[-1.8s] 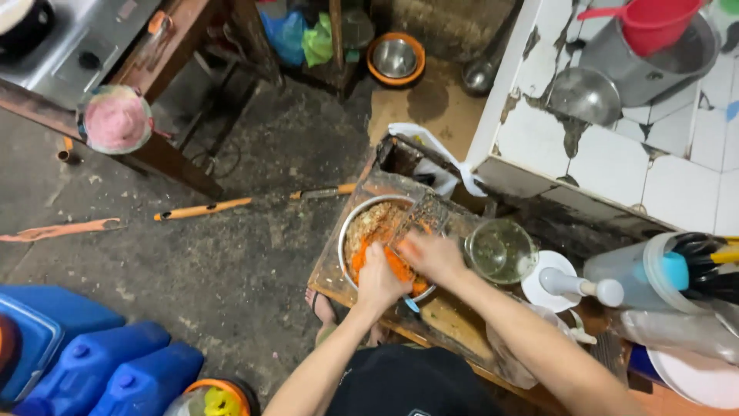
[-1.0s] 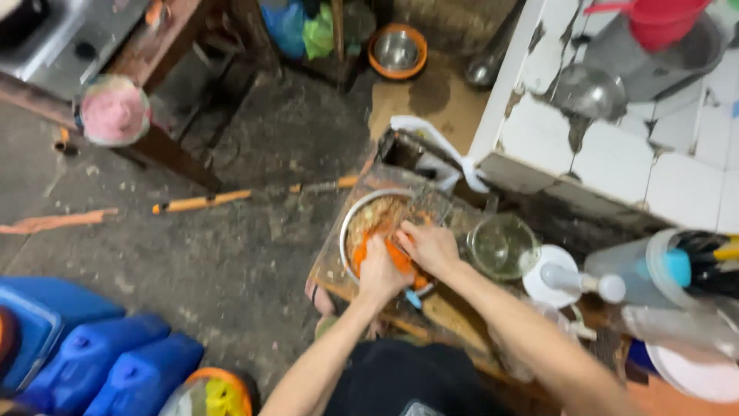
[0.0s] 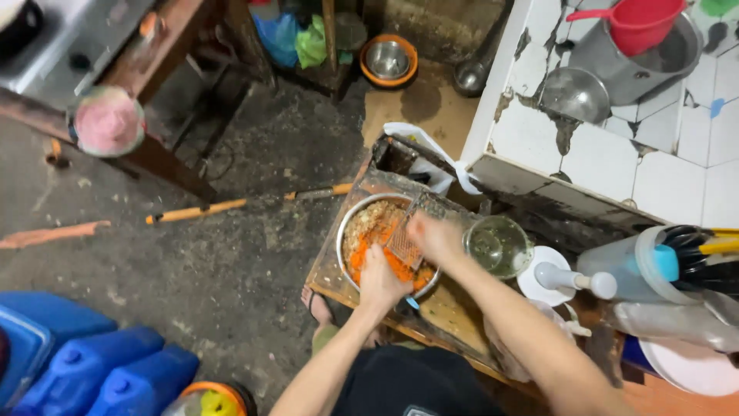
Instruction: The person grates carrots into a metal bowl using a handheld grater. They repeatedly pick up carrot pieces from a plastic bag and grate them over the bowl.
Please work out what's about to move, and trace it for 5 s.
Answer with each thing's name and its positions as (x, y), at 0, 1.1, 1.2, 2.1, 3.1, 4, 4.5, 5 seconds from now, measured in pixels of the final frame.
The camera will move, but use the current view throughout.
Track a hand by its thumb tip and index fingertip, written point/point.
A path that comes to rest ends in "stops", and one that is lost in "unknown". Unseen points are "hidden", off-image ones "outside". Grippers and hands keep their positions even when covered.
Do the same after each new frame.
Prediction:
orange carrot piece: (413, 229) (403, 236) (409, 232) (396, 247) (404, 233) (404, 229) (399, 238) (393, 246)
right hand: (403, 241)/(414, 241) (400, 240)/(410, 241) (403, 232)/(411, 231) (397, 255)/(399, 240) (399, 247)/(407, 245) (399, 239)/(409, 241) (395, 253)/(406, 255) (391, 247)/(399, 245)

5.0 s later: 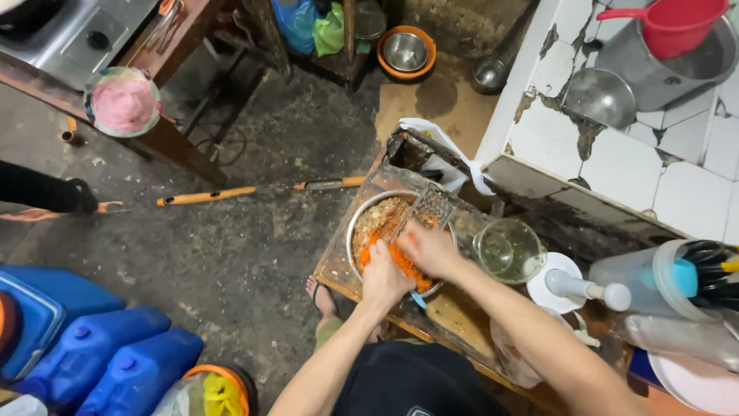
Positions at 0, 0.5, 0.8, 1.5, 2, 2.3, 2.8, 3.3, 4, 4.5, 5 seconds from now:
orange carrot piece: (403, 240) (420, 215) (408, 222) (407, 239) (423, 216) (411, 229) (404, 245) (417, 224) (421, 215) (408, 231) (437, 228)
right hand: (401, 241)/(409, 240) (409, 225)/(421, 230) (410, 223)/(419, 225) (409, 231)/(419, 234) (415, 232)/(424, 233) (413, 231)/(424, 234) (403, 237)/(414, 240) (408, 230)/(420, 234) (412, 224)/(424, 224) (415, 227)/(427, 228) (427, 231)/(435, 222)

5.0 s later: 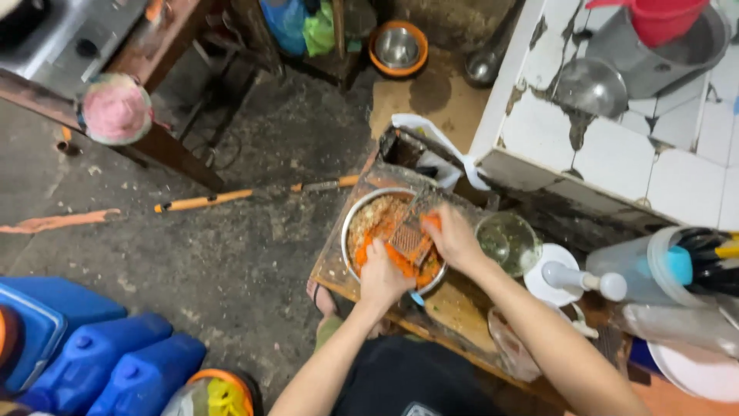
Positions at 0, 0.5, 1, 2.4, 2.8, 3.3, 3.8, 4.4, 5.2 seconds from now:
flat metal grater: (418, 228) (415, 228) (420, 220) (419, 226) (421, 228) (419, 226) (422, 222) (423, 232) (374, 214)
orange carrot piece: (430, 223) (423, 228) (404, 240) (421, 224) (416, 240) (410, 234) (403, 242) (424, 224) (461, 248)
left hand: (416, 279)/(387, 244) (413, 280)/(386, 249) (424, 281)/(388, 250) (420, 285)/(388, 252) (421, 286)/(390, 253) (419, 281)/(390, 251) (420, 283)/(390, 251) (424, 283)/(390, 251) (373, 267)/(337, 245)
right hand: (420, 226)/(427, 218) (416, 243)/(420, 239) (412, 243)/(414, 238) (416, 243)/(421, 248) (413, 249)/(420, 247) (407, 242)/(415, 239) (404, 243)/(414, 244) (413, 223)/(421, 218) (458, 253)/(462, 237)

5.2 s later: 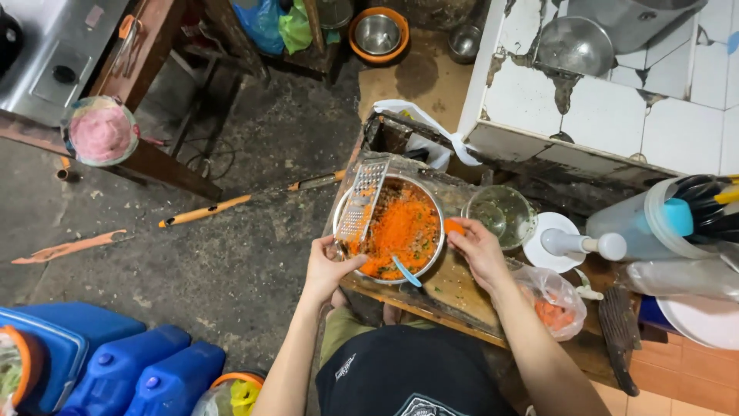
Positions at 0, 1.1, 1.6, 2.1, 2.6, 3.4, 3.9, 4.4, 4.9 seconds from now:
flat metal grater: (361, 203) (413, 211) (412, 207) (411, 214) (411, 208) (411, 209) (411, 213) (413, 215) (413, 206)
orange carrot piece: (454, 228) (398, 234) (399, 222) (406, 211) (398, 230) (407, 229) (408, 238) (404, 223) (398, 222)
left hand: (365, 256)/(329, 238) (408, 272)/(381, 236) (412, 267)/(380, 238) (411, 269)/(381, 239) (413, 267)/(381, 241) (410, 266)/(382, 238) (407, 270)/(381, 236) (404, 267)/(381, 238) (409, 271)/(383, 238)
right hand: (452, 233)/(455, 217) (392, 230)/(401, 230) (391, 234)/(399, 230) (393, 224)/(401, 217) (394, 231)/(404, 228) (407, 229)/(416, 226) (399, 239)/(409, 237) (395, 226)/(408, 227) (395, 221)/(406, 224)

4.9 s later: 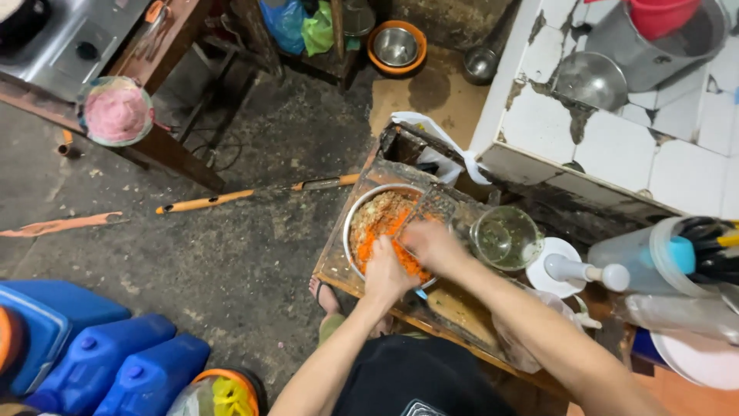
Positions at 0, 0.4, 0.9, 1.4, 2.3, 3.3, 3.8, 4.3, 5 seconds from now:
right hand: (404, 235)/(414, 239) (395, 242)/(406, 245) (396, 242)/(406, 243) (397, 237)/(405, 241) (407, 235)/(413, 236) (411, 249)/(420, 246) (405, 241)/(413, 246) (408, 240)/(417, 242) (411, 238)/(420, 239)

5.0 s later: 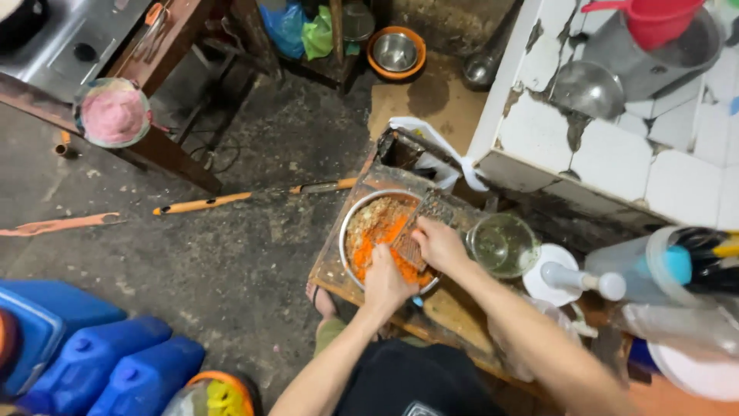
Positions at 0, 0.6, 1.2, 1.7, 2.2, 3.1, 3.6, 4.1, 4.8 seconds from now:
orange carrot piece: (416, 231) (408, 232) (405, 243) (402, 250) (413, 230) (415, 233) (411, 242) (413, 250) (424, 234)
right hand: (408, 235)/(417, 236) (401, 242)/(411, 246) (401, 243)/(411, 248) (401, 241)/(409, 246) (404, 238)/(413, 244) (407, 236)/(418, 243) (415, 244)/(414, 241) (407, 257)/(411, 250) (417, 239)/(422, 231)

